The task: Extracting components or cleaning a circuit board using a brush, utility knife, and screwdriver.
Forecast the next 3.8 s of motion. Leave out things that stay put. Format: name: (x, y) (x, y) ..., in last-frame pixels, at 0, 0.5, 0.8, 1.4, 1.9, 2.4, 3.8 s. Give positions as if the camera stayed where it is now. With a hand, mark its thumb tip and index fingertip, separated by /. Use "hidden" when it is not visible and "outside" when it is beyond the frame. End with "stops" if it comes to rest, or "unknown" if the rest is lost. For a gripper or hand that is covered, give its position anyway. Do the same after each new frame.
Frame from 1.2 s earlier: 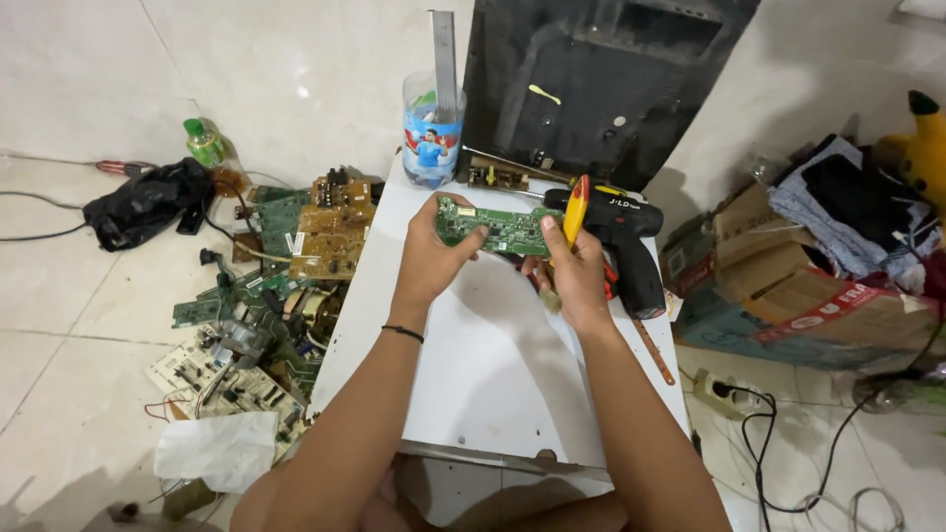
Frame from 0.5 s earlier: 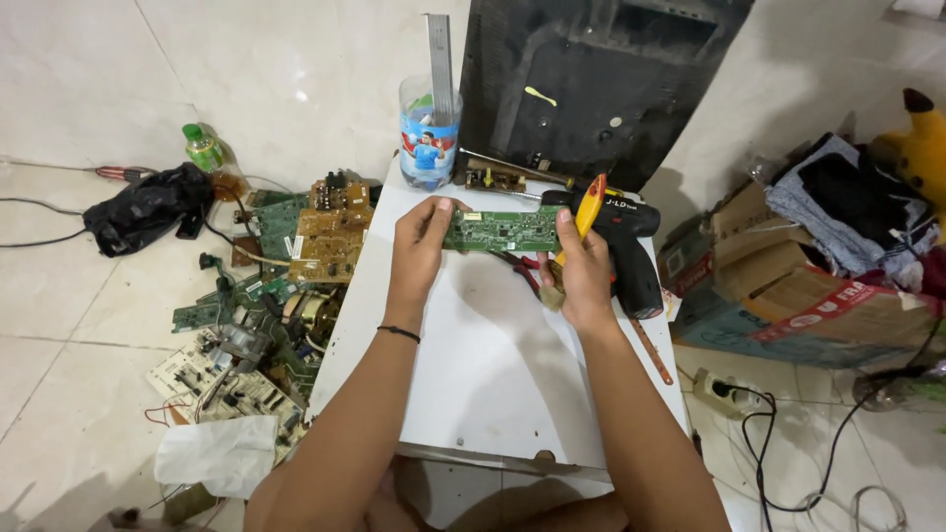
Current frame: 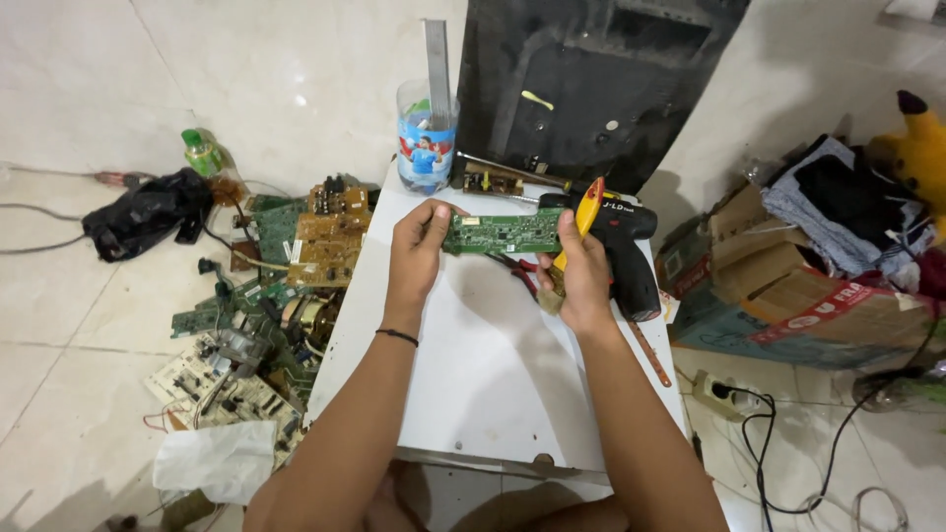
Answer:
left hand: (444, 205)/(464, 216) (450, 210)/(459, 217) (452, 213)/(460, 213) (454, 227)/(457, 225) (452, 228)/(455, 226) (466, 235)/(467, 226) (465, 243)/(468, 235)

